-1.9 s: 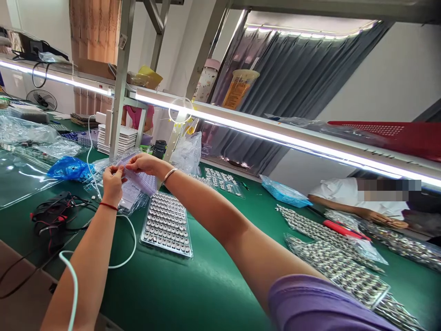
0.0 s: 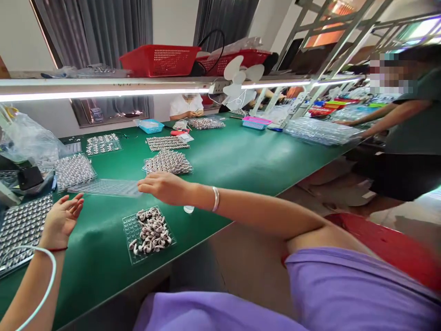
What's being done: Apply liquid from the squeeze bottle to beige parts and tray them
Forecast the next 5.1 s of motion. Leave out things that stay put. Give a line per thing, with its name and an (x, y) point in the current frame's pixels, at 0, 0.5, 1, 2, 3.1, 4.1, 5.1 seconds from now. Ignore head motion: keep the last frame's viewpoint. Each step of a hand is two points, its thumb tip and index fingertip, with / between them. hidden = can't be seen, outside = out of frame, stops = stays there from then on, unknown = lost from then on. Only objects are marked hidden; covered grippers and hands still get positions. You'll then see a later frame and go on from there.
large clear plastic tray: (107, 188) (124, 200) (122, 195) (132, 192) (137, 195) stops
pile of beige parts: (152, 232) (152, 232) (151, 235) (144, 237) stops
translucent squeeze bottle: (189, 208) (189, 208) (189, 208) (189, 208) (189, 208) (186, 257) (192, 276)
left hand: (72, 192)/(75, 192) (113, 218)/(117, 208) (120, 205)/(123, 203) (129, 205)/(129, 205) (143, 231)/(143, 225) (158, 280)/(159, 278) (159, 278)/(160, 282)
right hand: (150, 191)/(142, 198) (160, 210)/(152, 207) (163, 212)/(156, 213) (163, 253)/(168, 254) (199, 210)/(202, 193) (178, 258)/(177, 244) (187, 278)/(179, 253)

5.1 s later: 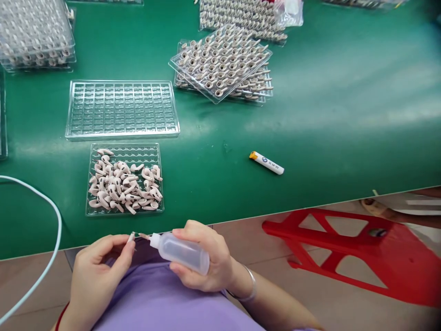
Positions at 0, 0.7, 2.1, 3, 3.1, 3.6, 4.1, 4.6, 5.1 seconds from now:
translucent squeeze bottle: (182, 252) (178, 251) (160, 266) (160, 265) (171, 263) (183, 266) (189, 275) (194, 277) (191, 274)
beige earbud shell: (131, 237) (129, 233) (143, 242) (143, 241) (146, 247) (153, 265) (154, 276) (157, 277) (156, 273)
left hand: (134, 245)/(135, 244) (125, 239)/(128, 234) (147, 245)/(150, 249) (147, 244)/(151, 249) (149, 251)/(152, 253) (150, 266)/(162, 264) (150, 274)/(169, 272) (153, 279)/(173, 280) (154, 276)/(172, 277)
right hand: (173, 264)/(174, 235) (170, 263)/(169, 234) (160, 247)/(153, 246) (157, 247)/(153, 247) (157, 251)/(158, 247) (160, 277)/(166, 258) (161, 287)/(171, 268) (164, 290)/(174, 270) (160, 293)/(172, 265)

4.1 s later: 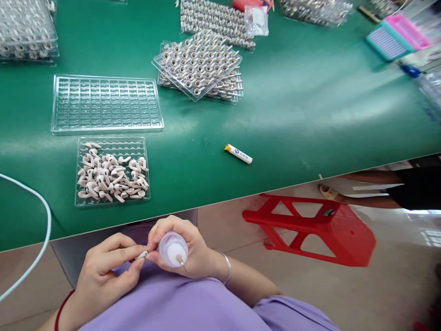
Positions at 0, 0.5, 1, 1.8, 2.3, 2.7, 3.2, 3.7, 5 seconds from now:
translucent squeeze bottle: (173, 250) (177, 251) (174, 249) (168, 227) (165, 227) (170, 230) (178, 223) (149, 125) (183, 159)
beige earbud shell: (143, 255) (145, 255) (144, 253) (146, 251) (145, 253) (147, 254) (148, 245) (112, 68) (128, 80)
left hand: (139, 255)/(155, 249) (142, 258)/(159, 255) (143, 256)/(159, 254) (146, 253)/(151, 272) (146, 256)/(152, 273) (141, 259)/(159, 255) (136, 248)/(151, 240) (111, 71)/(116, 71) (137, 159)/(139, 165)
right hand: (148, 262)/(157, 245) (152, 265)/(160, 247) (148, 268)/(158, 244) (149, 256)/(155, 231) (149, 259)/(151, 235) (149, 265)/(154, 234) (158, 248)/(164, 222) (139, 138)/(145, 127) (164, 171)/(171, 163)

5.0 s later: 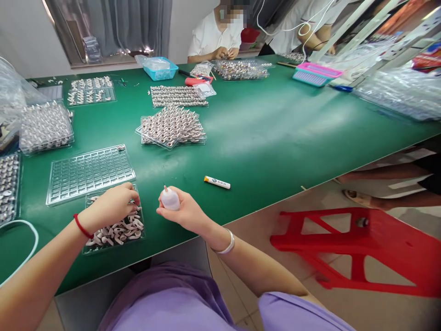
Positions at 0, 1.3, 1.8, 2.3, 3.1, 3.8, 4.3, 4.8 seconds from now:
translucent squeeze bottle: (170, 200) (155, 245) (155, 256) (154, 258) (156, 246) (150, 257) (153, 259) (165, 216)
beige earbud shell: (132, 201) (121, 254) (124, 258) (124, 258) (126, 260) (147, 288) (148, 292) (138, 276)
left hand: (136, 204)/(139, 209) (120, 261)/(125, 254) (120, 266)/(123, 255) (121, 266)/(123, 254) (122, 269)/(126, 257) (144, 292)/(157, 284) (142, 295)/(155, 292) (135, 281)/(142, 279)
right hand: (156, 212)/(162, 204) (153, 264)/(154, 236) (156, 279)/(152, 248) (156, 280)/(151, 250) (158, 268)/(156, 237) (150, 294)/(148, 261) (152, 301)/(150, 261) (162, 223)/(164, 209)

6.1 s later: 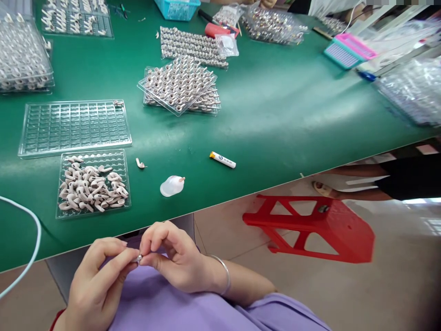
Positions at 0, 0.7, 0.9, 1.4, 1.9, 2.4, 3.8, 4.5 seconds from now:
small clear plastic tray: (94, 183) (94, 183) (94, 183) (94, 183) (94, 183) (94, 183) (85, 187) (71, 161)
pile of beige parts: (92, 188) (92, 188) (92, 188) (92, 188) (92, 188) (92, 188) (84, 188) (73, 165)
beige earbud shell: (139, 259) (138, 259) (138, 258) (138, 262) (135, 252) (130, 235) (112, 110) (112, 110)
left hand: (123, 259)/(140, 254) (125, 262)/(139, 256) (127, 261)/(139, 255) (128, 262)/(142, 257) (128, 256)/(139, 251) (132, 243)/(135, 237) (51, 158)/(42, 157) (6, 156)/(7, 142)
right hand: (142, 262)/(155, 252) (140, 265)/(154, 246) (143, 267)/(153, 235) (143, 262)/(146, 237) (140, 253)/(143, 233) (149, 227)/(142, 232) (102, 197)/(110, 170) (106, 140)/(106, 129)

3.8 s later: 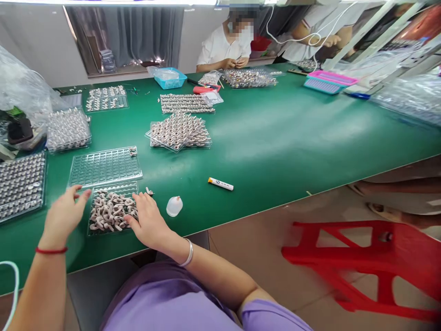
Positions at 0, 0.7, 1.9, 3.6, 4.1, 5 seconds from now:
small clear plastic tray: (113, 210) (105, 190) (236, 157) stops
pile of beige parts: (112, 211) (105, 194) (109, 208) (118, 200) stops
translucent squeeze bottle: (174, 206) (174, 206) (174, 206) (174, 206) (174, 206) (168, 224)
beige earbud shell: hidden hidden hidden (132, 221) (134, 230) (138, 244)
beige earbud shell: hidden hidden hidden (136, 218) (143, 215) (156, 215)
left hand: (93, 189)/(87, 189) (71, 188)/(70, 180) (137, 206)/(138, 197) (134, 225)/(134, 221) unknown
right hand: (124, 217)/(131, 197) (128, 175)/(129, 167) (257, 148)/(263, 151) (140, 225)/(134, 224) (144, 219)/(139, 215) (166, 240)/(164, 214)

